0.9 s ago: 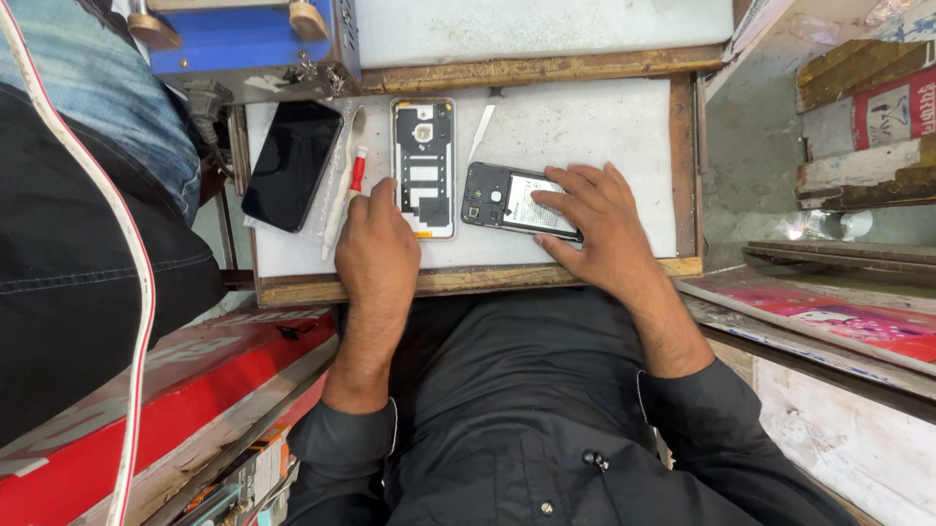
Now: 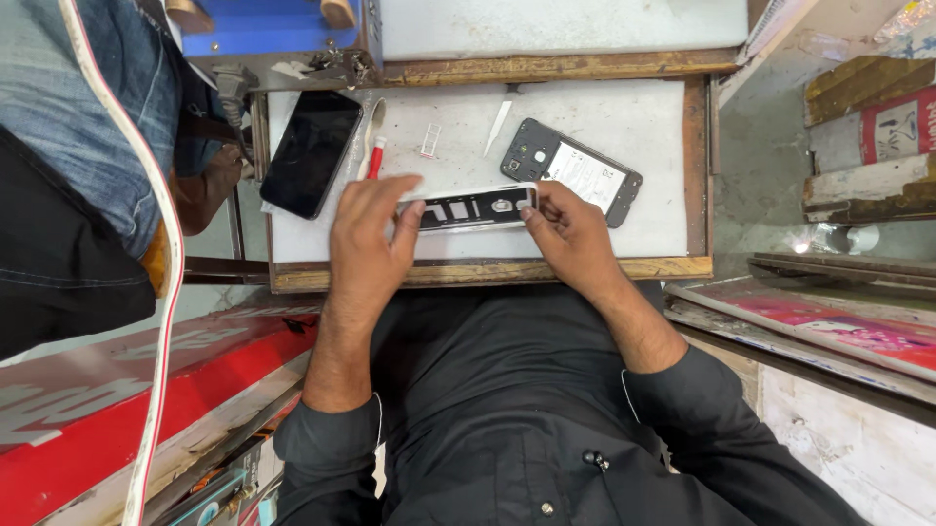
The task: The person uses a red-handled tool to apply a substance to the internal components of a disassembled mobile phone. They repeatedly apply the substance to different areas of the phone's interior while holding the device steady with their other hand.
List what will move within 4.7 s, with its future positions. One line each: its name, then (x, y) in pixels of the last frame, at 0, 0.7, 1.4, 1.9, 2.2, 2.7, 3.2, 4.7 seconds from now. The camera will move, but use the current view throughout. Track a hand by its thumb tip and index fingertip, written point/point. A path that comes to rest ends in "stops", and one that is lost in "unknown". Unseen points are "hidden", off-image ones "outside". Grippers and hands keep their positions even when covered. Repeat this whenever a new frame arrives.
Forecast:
white phone back cover with black inner lining: (468, 209) (480, 207) (485, 200) (497, 200) (521, 198) (573, 163) (543, 208) outside
white toothbrush: (364, 161) (363, 161) (365, 169) (422, 217) (414, 198) (462, 208) (486, 189) (453, 192)
left hand: (409, 202)/(409, 178) (388, 193)/(366, 179) (371, 199)/(348, 177) (412, 246)/(402, 210) (443, 233)/(426, 188) (442, 239)/(445, 202) (432, 204)/(470, 175) (440, 221)/(437, 193)
right hand: (525, 212)/(521, 193) (542, 210)/(546, 169) (545, 212)/(551, 176) (563, 207)/(562, 162) (614, 156)/(570, 125) (674, 136)/(600, 61) (598, 132)/(508, 129) outside

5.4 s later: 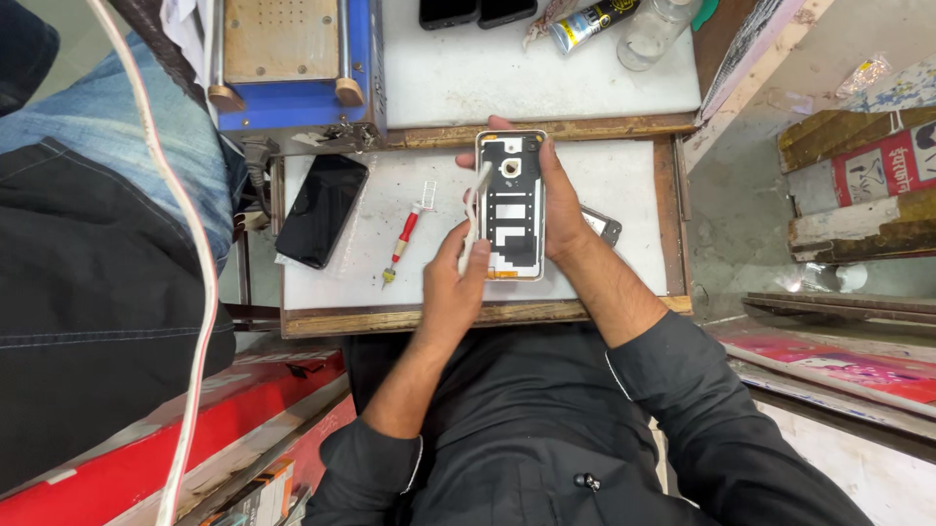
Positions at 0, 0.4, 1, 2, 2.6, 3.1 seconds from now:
white phone back cover with black inner lining: (510, 206) (508, 234) (507, 221) (565, 167) (558, 169) (556, 173)
white toothbrush: (471, 226) (421, 212) (421, 213) (519, 278) (505, 262) (489, 246)
left hand: (480, 242)/(477, 221) (409, 233)/(400, 222) (417, 234)/(403, 236) (503, 283)/(485, 292) (502, 276)/(484, 284) (494, 272)/(476, 279)
right hand: (552, 135)/(492, 120) (525, 156)/(447, 173) (528, 158)/(463, 152) (630, 123)/(584, 82) (624, 125)/(578, 88) (621, 127)/(569, 88)

